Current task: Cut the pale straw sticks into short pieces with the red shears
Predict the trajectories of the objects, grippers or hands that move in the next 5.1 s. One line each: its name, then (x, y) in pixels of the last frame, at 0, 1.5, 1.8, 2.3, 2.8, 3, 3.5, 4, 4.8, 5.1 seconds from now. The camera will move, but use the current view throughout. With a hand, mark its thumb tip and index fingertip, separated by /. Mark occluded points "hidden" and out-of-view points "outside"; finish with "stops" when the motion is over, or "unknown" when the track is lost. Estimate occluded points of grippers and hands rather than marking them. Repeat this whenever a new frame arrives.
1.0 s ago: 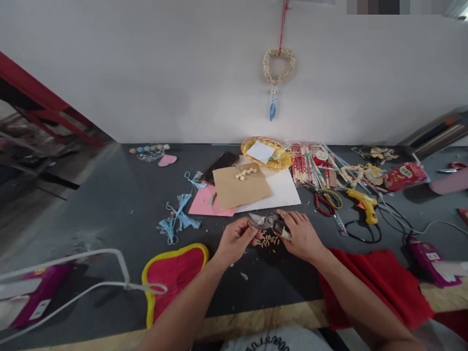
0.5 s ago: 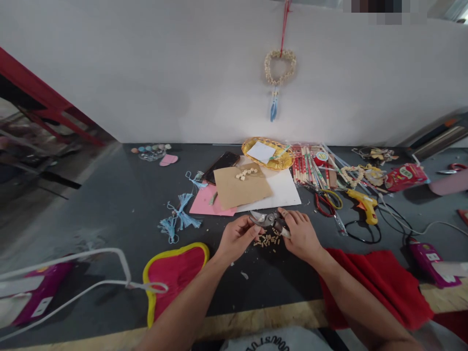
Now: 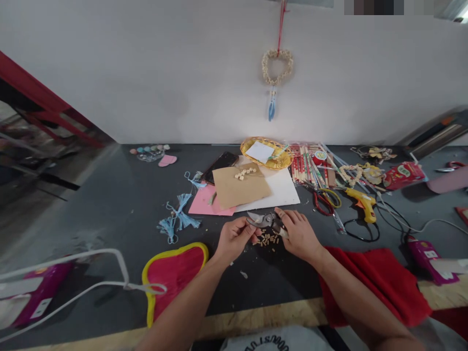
short pale straw stick: (256, 227) (252, 221) (250, 220) (247, 219) (248, 218) (249, 218) (250, 220) stops
left hand: (257, 225)/(258, 232) (255, 221)/(255, 225) (253, 220)/(254, 222) (253, 219)/(252, 222) (252, 219)/(252, 222) (253, 218)/(254, 222) (254, 220)/(257, 223) (255, 220)/(258, 222) (253, 220)/(256, 225) (255, 221)/(256, 228)
right hand: (283, 231)/(275, 210) (283, 230)/(276, 207) (282, 230)/(275, 207) (280, 230)/(273, 207) (279, 229)/(273, 207) (281, 229)/(275, 207) (282, 229)/(275, 207) (282, 229)/(276, 207) (284, 232)/(274, 223) (283, 232)/(274, 222)

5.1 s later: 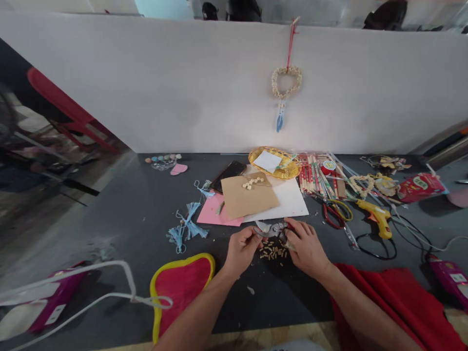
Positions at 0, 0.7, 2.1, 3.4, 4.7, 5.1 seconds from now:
red-handled shears: (278, 230) (279, 233) (300, 212) stops
short pale straw stick: (259, 234) (260, 238) (266, 235) (276, 247) (273, 237) hidden
left hand: (263, 233)/(265, 240) (267, 237)/(266, 245) (268, 239)/(265, 241) (277, 250)/(276, 260) (272, 241)/(273, 244) (267, 235)/(269, 231)
right hand: (292, 245)/(283, 234) (292, 241)/(281, 221) (300, 220)/(303, 210) (279, 245)/(281, 254) (286, 241)/(278, 237) (286, 237)/(282, 239)

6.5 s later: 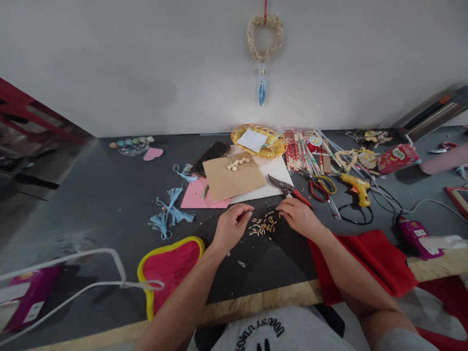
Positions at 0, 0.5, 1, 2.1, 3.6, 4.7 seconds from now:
left hand: (249, 213)/(253, 211) (249, 212)/(254, 210) (253, 216)/(259, 216) (259, 218)/(263, 216) (263, 216)/(263, 218) (271, 221)/(265, 223)

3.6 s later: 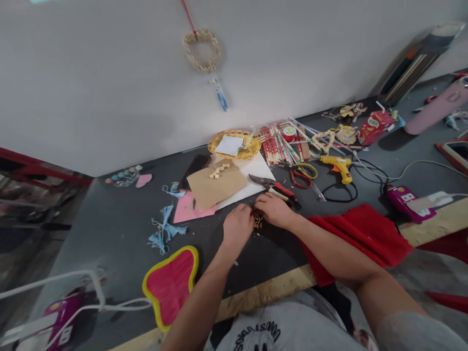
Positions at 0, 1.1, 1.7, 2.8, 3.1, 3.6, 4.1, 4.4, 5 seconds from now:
short pale straw stick: hidden (250, 219) (251, 218) (251, 216) (251, 217) (248, 216) (249, 217) (247, 215) (229, 205)
left hand: (249, 215)/(251, 217) (250, 219)/(248, 222) (249, 219)/(247, 221) (251, 222)/(251, 218) (250, 220)/(252, 218) (248, 218)/(249, 220) (248, 218)/(249, 221) (246, 216)/(247, 220) (229, 206)/(232, 209)
right hand: (258, 210)/(256, 211) (254, 214)/(253, 219) (253, 214)/(253, 218) (254, 215)/(256, 219) (253, 215)/(255, 219) (251, 217)/(250, 217) (252, 216)/(250, 218) (258, 207)/(254, 205) (274, 191)/(277, 191)

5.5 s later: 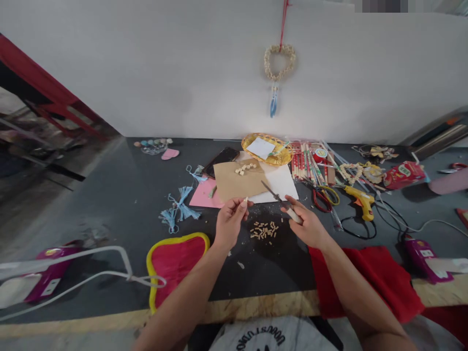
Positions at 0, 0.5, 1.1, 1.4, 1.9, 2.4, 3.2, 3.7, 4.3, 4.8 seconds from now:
red-handled shears: (282, 202) (272, 211) stops
short pale straw stick: (246, 199) (246, 201) (247, 203) (248, 205) (249, 207) (249, 206) (249, 208) (248, 208) (253, 206) (250, 208)
left hand: (248, 201)/(248, 205) (248, 203)/(248, 204) (250, 206)/(251, 208) (253, 207)/(253, 211) (254, 209)/(253, 215) (254, 209)/(254, 215) (252, 211)/(253, 214) (252, 211)/(253, 215) (257, 210)/(255, 209) (254, 211)/(255, 213)
right hand: (292, 221)/(282, 214) (289, 226)/(276, 215) (286, 225)/(275, 213) (281, 224)/(276, 202) (283, 223)/(275, 202) (281, 224)/(274, 203) (279, 225)/(270, 206) (283, 225)/(273, 206) (288, 221)/(280, 201) (288, 223)/(276, 203)

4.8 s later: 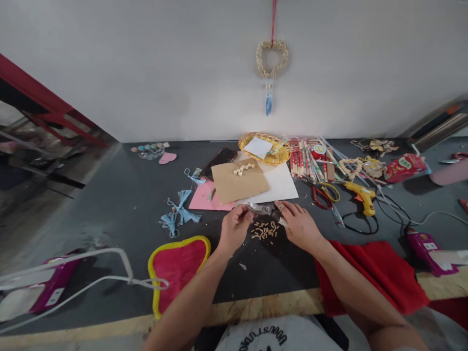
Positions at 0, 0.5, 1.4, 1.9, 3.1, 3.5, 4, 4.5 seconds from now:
right hand: (289, 222)/(276, 202) (285, 222)/(276, 204) (286, 223)/(274, 204) (290, 222)/(277, 203) (287, 223)/(275, 204) (282, 220)/(279, 217) (282, 220)/(275, 213) (280, 224)/(273, 204)

